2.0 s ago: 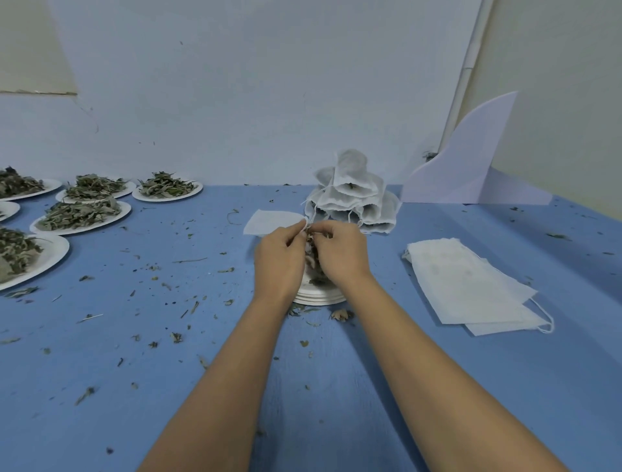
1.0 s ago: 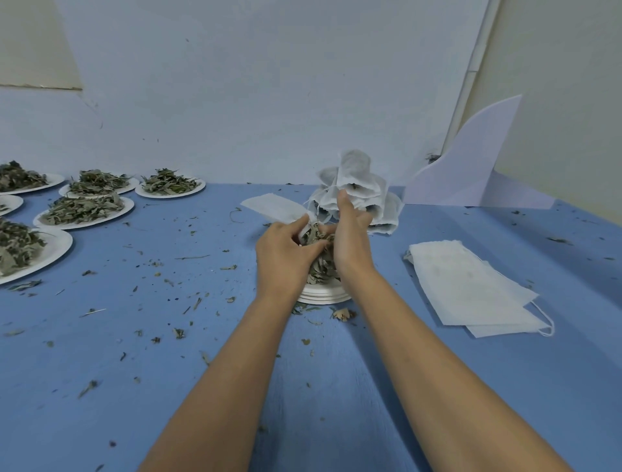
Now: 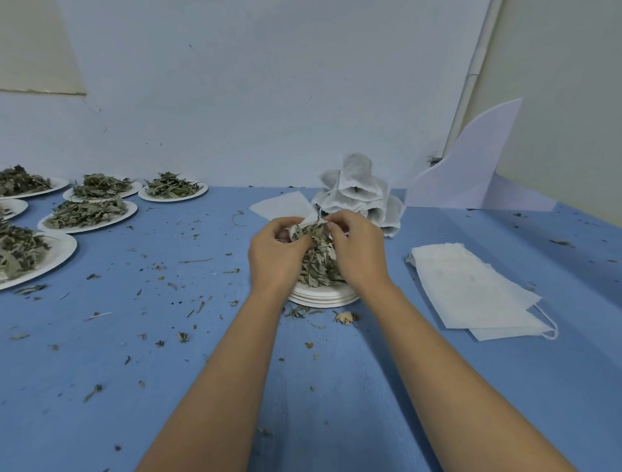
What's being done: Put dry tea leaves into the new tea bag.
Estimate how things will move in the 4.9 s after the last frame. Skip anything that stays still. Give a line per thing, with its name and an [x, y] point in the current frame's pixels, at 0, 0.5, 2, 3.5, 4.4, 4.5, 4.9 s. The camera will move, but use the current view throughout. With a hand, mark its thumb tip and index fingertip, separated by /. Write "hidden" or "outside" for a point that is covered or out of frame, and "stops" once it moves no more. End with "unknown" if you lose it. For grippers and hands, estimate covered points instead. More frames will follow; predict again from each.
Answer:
white drawstring tea bag: [286, 207] [286, 202] [284, 209] [291, 214] [269, 197] [269, 206] [269, 212]
bunch of dry tea leaves: [317, 256] [307, 260] [297, 263] [309, 270] [309, 270] [309, 270] [302, 261]
left hand: [314, 236]/[306, 220] [289, 227]/[284, 222] [289, 225]/[276, 224] [282, 230]/[274, 224] [280, 204]/[259, 204] [268, 205]/[254, 204] [262, 223]/[258, 226]
right hand: [330, 221]/[321, 222] [312, 230]/[307, 231] [301, 230]/[293, 230] [307, 233]/[301, 232] [317, 214]/[313, 206] [308, 230]/[323, 212] [283, 262]/[296, 229]

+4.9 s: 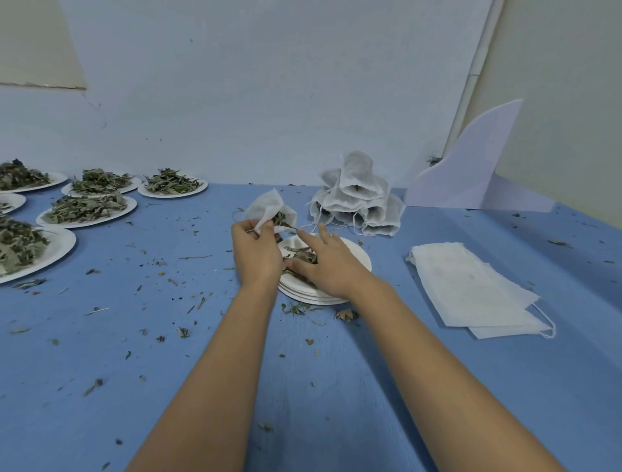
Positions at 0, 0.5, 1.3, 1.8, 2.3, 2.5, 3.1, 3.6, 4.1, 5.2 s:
white drawstring tea bag: [270, 209] [270, 213] [270, 213] [271, 212] [292, 198] [291, 196] [302, 206] [297, 211] stops
bunch of dry tea leaves: [303, 258] [309, 254] [308, 257] [330, 237] [335, 241] [338, 237] [340, 228] [329, 227] [310, 221] hidden
left hand: [263, 220]/[260, 222] [264, 222]/[260, 223] [263, 219]/[260, 220] [277, 217]/[274, 216] [312, 229]/[320, 228] [314, 232]/[321, 228] [329, 228]/[332, 219] [327, 231]/[319, 228] [306, 223]/[298, 220] [328, 230]/[313, 221]
right hand: [284, 259]/[297, 227] [313, 252]/[305, 245] [334, 258]/[327, 267] [320, 230]/[320, 221] [326, 228]/[327, 222] [333, 228]/[334, 225] [334, 225]/[336, 218] [326, 226]/[324, 223] [313, 218]/[310, 215] [319, 215]/[316, 217]

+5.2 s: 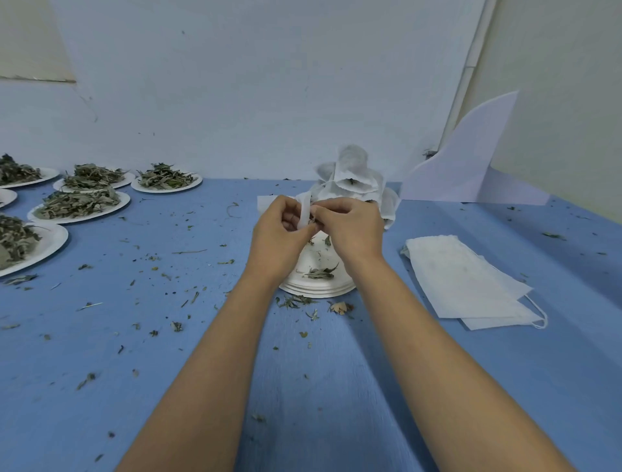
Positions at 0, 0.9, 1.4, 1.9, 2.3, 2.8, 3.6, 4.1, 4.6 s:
white drawstring tea bag: [290, 204] [303, 206] [291, 203] [293, 208] [283, 203] [268, 212] [257, 209] [257, 212] [270, 207]
left hand: [321, 223]/[306, 214] [298, 224]/[298, 216] [294, 208]/[288, 208] [302, 212]/[287, 215] [269, 219]/[269, 216] [264, 199]/[247, 211] [246, 195]/[235, 209] [245, 199]/[236, 212] [263, 198]/[252, 204]
right hand: [312, 208]/[310, 210] [303, 213]/[313, 205] [298, 209]/[302, 209] [314, 205]/[303, 207] [299, 221]/[292, 217] [314, 276]/[304, 270] [313, 227]/[307, 231] [286, 247]/[290, 246] [306, 223]/[300, 227]

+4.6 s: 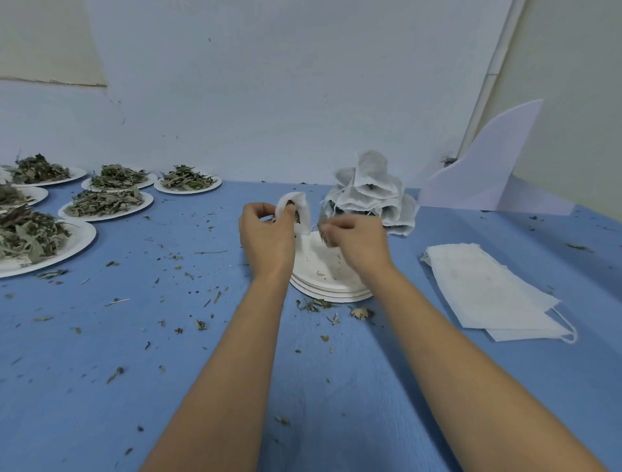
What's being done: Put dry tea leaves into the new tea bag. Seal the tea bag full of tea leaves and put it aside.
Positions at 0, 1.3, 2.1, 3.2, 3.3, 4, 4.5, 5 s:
white drawstring tea bag: [294, 210] [311, 218] [302, 219] [311, 220] [314, 218] [326, 212] [309, 201] [312, 161]
left hand: [286, 201]/[276, 207] [328, 227]/[317, 222] [289, 231]/[286, 224] [303, 223]/[299, 219] [309, 222]/[305, 217] [299, 218]/[318, 202] [305, 198]/[296, 190] [302, 172]/[300, 153]
right hand: [327, 227]/[320, 231] [337, 215]/[324, 222] [309, 229]/[316, 231] [319, 230]/[308, 226] [314, 238]/[311, 225] [333, 220]/[326, 198] [318, 233]/[310, 179] [325, 190]/[321, 177]

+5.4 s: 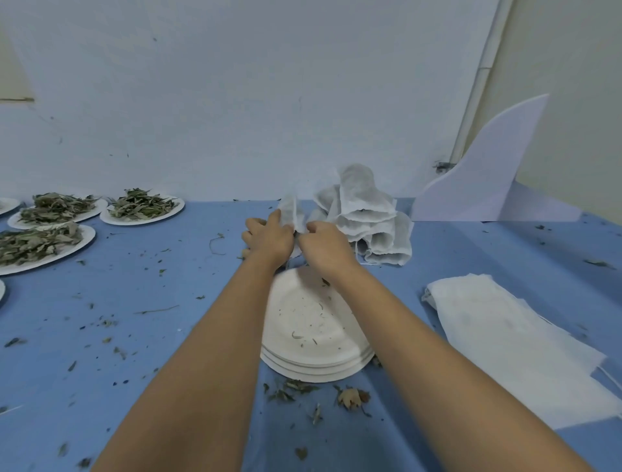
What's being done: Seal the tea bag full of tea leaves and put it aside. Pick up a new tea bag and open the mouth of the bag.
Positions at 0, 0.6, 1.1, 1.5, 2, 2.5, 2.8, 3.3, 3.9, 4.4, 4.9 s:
white drawstring tea bag: [511, 348] [511, 348] [511, 348] [511, 348] [529, 346] [412, 232] [299, 269] [303, 285] [315, 274] [299, 291] [299, 266]
left hand: [284, 223]/[275, 210] [278, 238]/[280, 200] [423, 285]/[413, 266] [438, 292]/[417, 267] [433, 292]/[426, 286] [365, 198]/[358, 197] [281, 257]/[281, 252] [277, 294]/[273, 265] [302, 280]/[298, 284] [281, 269]/[277, 282] [284, 271]/[277, 275]
right hand: [307, 243]/[310, 243] [320, 236]/[313, 213] [470, 275]/[462, 258] [468, 283]/[458, 267] [468, 296]/[456, 279] [430, 245]/[446, 217] [317, 249]/[331, 225] [333, 288]/[326, 273] [330, 270]/[330, 267] [313, 268]/[314, 279] [306, 275]/[315, 271]

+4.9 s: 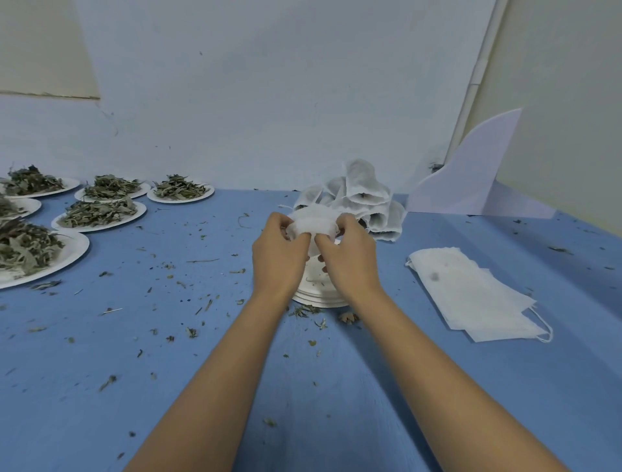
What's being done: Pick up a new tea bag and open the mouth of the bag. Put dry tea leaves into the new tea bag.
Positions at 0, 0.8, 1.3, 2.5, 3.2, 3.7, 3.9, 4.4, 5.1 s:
white drawstring tea bag: [315, 221] [312, 238] [308, 238] [313, 233] [300, 235] [279, 234] [256, 208] [231, 198] [234, 200]
left hand: [303, 228]/[298, 229] [282, 248]/[291, 223] [276, 245]/[287, 210] [303, 245]/[298, 229] [289, 237]/[281, 226] [256, 234]/[260, 246] [248, 214]/[250, 215] [179, 210]/[178, 204] [181, 202]/[187, 203]
right hand: [319, 231]/[325, 231] [334, 243]/[331, 231] [328, 239]/[321, 219] [331, 237]/[327, 219] [315, 237]/[317, 238] [286, 246]/[281, 230] [268, 223]/[266, 211] [235, 213]/[242, 204] [229, 213]/[247, 200]

